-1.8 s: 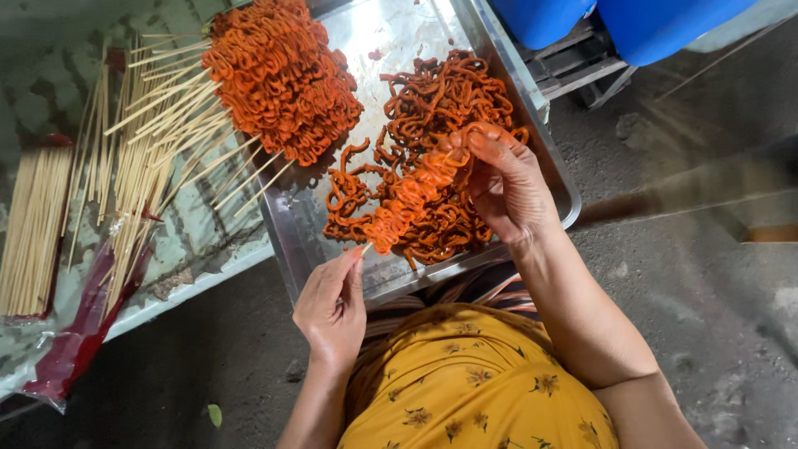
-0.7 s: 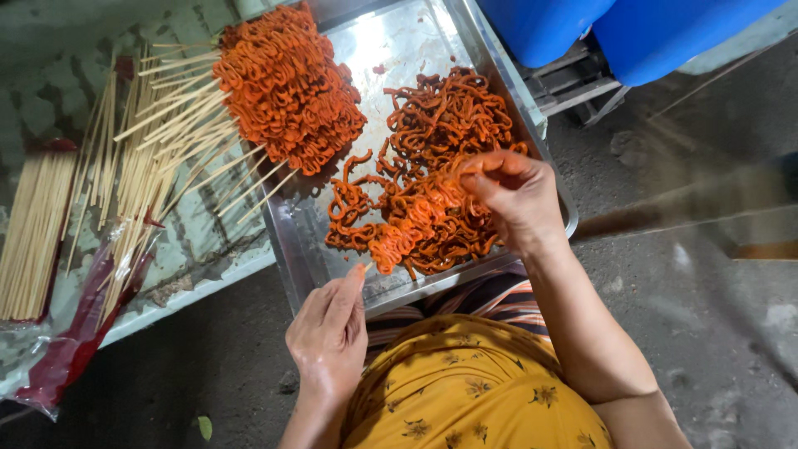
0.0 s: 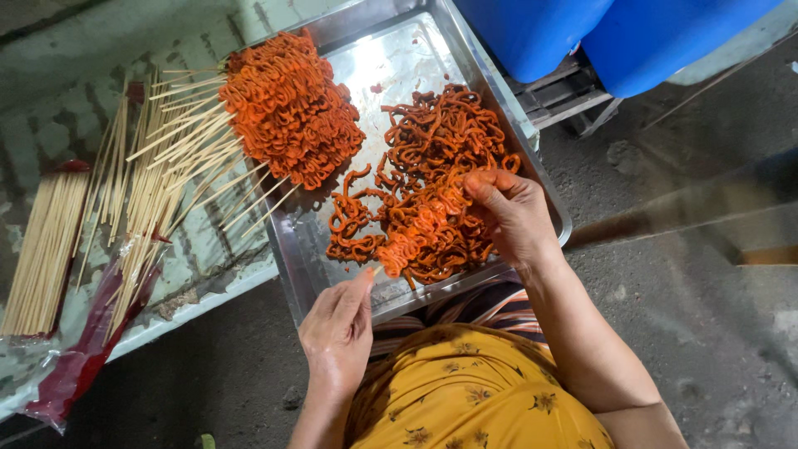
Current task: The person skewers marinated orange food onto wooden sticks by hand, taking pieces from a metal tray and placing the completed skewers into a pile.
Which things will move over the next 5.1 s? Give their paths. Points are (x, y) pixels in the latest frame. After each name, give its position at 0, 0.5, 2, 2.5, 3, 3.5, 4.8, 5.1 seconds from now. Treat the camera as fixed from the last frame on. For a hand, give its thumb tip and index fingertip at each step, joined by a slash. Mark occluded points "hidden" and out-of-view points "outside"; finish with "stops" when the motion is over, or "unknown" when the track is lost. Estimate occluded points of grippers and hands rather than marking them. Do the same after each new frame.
wooden skewer loaded with orange food: (425, 224) (423, 229) (414, 220) (412, 219) (413, 224) stops
left hand: (367, 289)/(367, 270) (360, 290)/(366, 271) (357, 282)/(355, 271) (355, 280)/(352, 271) (356, 281)/(354, 268) (334, 284)/(343, 265) (346, 279)/(346, 270) (346, 279)/(346, 270)
right hand: (475, 181)/(468, 179) (473, 193)/(471, 190) (475, 167)/(471, 167) (471, 178)/(464, 175) (472, 188)/(467, 180) (471, 208)/(466, 200) (472, 189)/(467, 188) (470, 191)/(465, 188)

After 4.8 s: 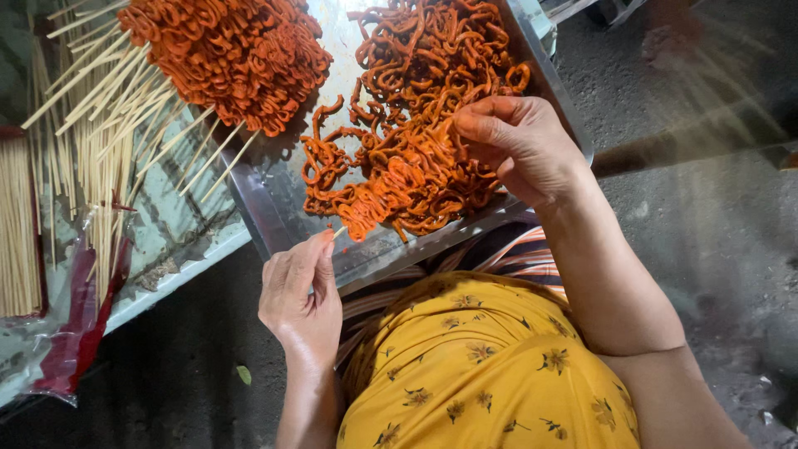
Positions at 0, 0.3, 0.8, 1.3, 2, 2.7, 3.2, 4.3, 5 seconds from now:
wooden skewer loaded with orange food: (401, 180) (401, 181) (397, 180) (396, 170) (395, 167) (398, 177) (397, 182) (403, 151) (208, 98)
left hand: (330, 244)/(326, 235) (329, 244)/(327, 235) (329, 248)/(323, 236) (333, 243)/(328, 238) (334, 236)/(330, 231) (339, 238)/(333, 231) (342, 243)/(332, 235) (344, 238)/(335, 228) (209, 199)/(215, 190)
right hand: (469, 121)/(464, 120) (467, 123)/(461, 120) (463, 123)/(459, 119) (461, 110)/(449, 102) (461, 136)/(446, 128) (438, 130)/(428, 108) (432, 140)/(424, 118) (375, 208)/(370, 168) (422, 202)/(414, 182)

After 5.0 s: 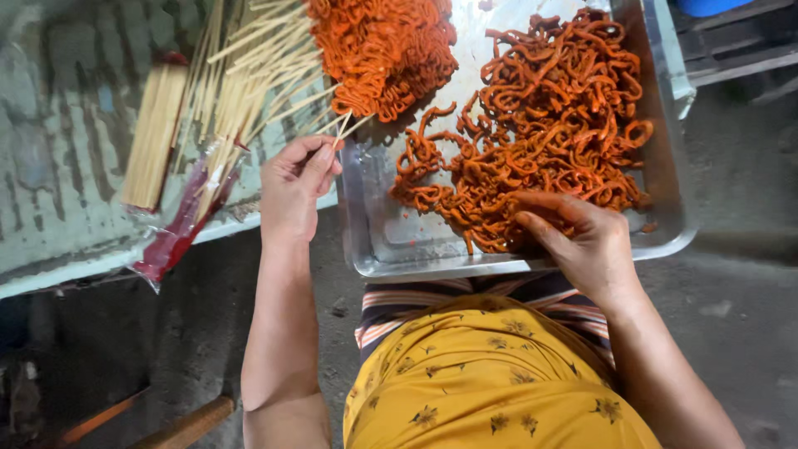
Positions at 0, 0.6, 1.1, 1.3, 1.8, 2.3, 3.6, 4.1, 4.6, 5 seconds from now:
wooden skewer loaded with orange food: (368, 60) (390, 50) (396, 47) (399, 50) (412, 79) (411, 79) (394, 54) (394, 54) (385, 36) (502, 113)
left hand: (330, 149)/(337, 142) (298, 106)/(296, 94) (305, 102)/(302, 82) (305, 108)/(311, 91) (326, 139)/(328, 123) (318, 139)/(331, 118) (188, 167)/(179, 158) (256, 155)/(251, 147) (320, 96)/(321, 82) (426, 181)/(424, 177)
right hand: (524, 215)/(522, 195) (524, 230)/(525, 207) (526, 231)/(525, 208) (527, 232)/(525, 209) (526, 234)/(526, 211) (528, 230)/(528, 208) (537, 215)/(534, 195) (536, 211)/(530, 195) (527, 216)/(524, 196) (533, 198)/(533, 157)

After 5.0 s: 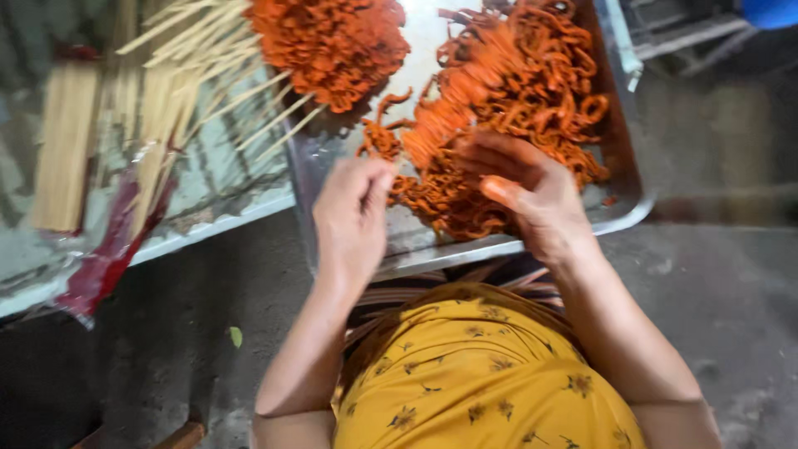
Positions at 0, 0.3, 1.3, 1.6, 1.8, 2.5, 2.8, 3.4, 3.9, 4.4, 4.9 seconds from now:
wooden skewer loaded with orange food: (451, 102) (515, 143) (507, 157) (504, 157) (501, 159) (493, 170) (483, 178) (484, 175) (484, 172) (375, 120) (371, 125)
left hand: (383, 175)/(381, 172) (448, 205)/(447, 198) (448, 208)/(445, 199) (448, 209)/(446, 198) (447, 209)/(444, 200) (439, 217)/(437, 207) (439, 219)/(436, 209) (431, 220)/(430, 210) (434, 216)/(432, 207) (353, 188)/(351, 181) (350, 190)/(348, 181)
right hand: (489, 183)/(485, 143) (488, 171)/(483, 148) (519, 156)/(499, 145) (501, 162)/(489, 152) (497, 164)/(479, 155) (516, 153)/(503, 144) (507, 159)/(496, 147) (552, 125)/(534, 109) (532, 136)/(515, 124) (572, 161)/(573, 147) (486, 177)/(494, 167)

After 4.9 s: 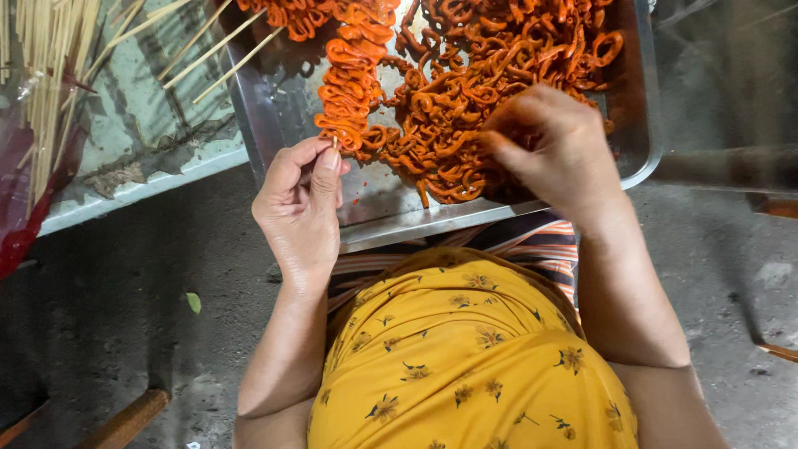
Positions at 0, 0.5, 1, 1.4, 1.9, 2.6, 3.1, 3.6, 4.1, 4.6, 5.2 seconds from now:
wooden skewer loaded with orange food: (353, 72) (353, 73) (356, 74) (355, 77) (358, 71) (385, 87) (459, 145) (458, 141) (454, 142) (460, 137) (456, 131)
strand of marinated orange food: hidden hidden hidden hidden (541, 110) (533, 114) (543, 104) (536, 104) (529, 102) (513, 98) hidden
left hand: (331, 154)/(329, 143) (334, 153)/(331, 142) (335, 152)/(332, 143) (335, 156)/(331, 144) (336, 153)/(333, 144) (353, 165)/(352, 154) (401, 188)/(395, 176) (396, 185)/(392, 176) (392, 185)/(387, 176) (398, 183)/(396, 174) (395, 184)/(388, 172)
right hand: (488, 136)/(497, 125) (547, 99)/(541, 92) (512, 147)/(508, 121) (548, 113)/(550, 102) (544, 114)/(550, 81) (573, 86)/(547, 85) (575, 87)/(569, 75) (573, 89)/(561, 73) (560, 92)/(555, 78) (528, 104)/(528, 97) (547, 113)/(559, 91)

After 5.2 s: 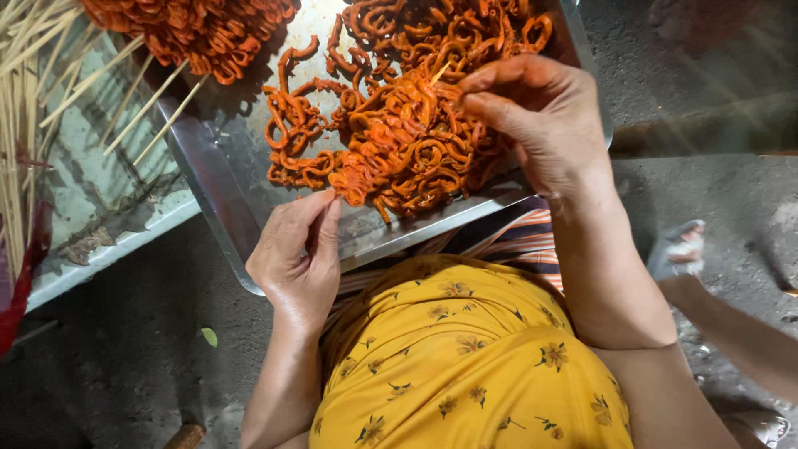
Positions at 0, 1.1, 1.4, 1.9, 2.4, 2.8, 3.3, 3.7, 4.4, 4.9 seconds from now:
wooden skewer loaded with orange food: (387, 140) (322, 116) (316, 119) (317, 119) (318, 115) (324, 116) (321, 118) (325, 118) (338, 120) (345, 123)
left hand: (336, 203)/(326, 193) (288, 195)/(277, 189) (284, 197)/(277, 191) (287, 196)/(279, 190) (288, 193)/(279, 189) (292, 194)/(285, 187) (290, 193)/(281, 187) (293, 193)/(286, 189) (299, 195)/(291, 191) (304, 195)/(297, 189)
right hand: (476, 104)/(483, 80) (463, 132)/(485, 122) (490, 115)/(488, 105) (499, 134)/(486, 124) (473, 101)/(477, 86) (415, 168)/(416, 148) (439, 132)/(433, 111) (468, 96)/(463, 68) (434, 164)/(429, 151) (433, 174)/(426, 149)

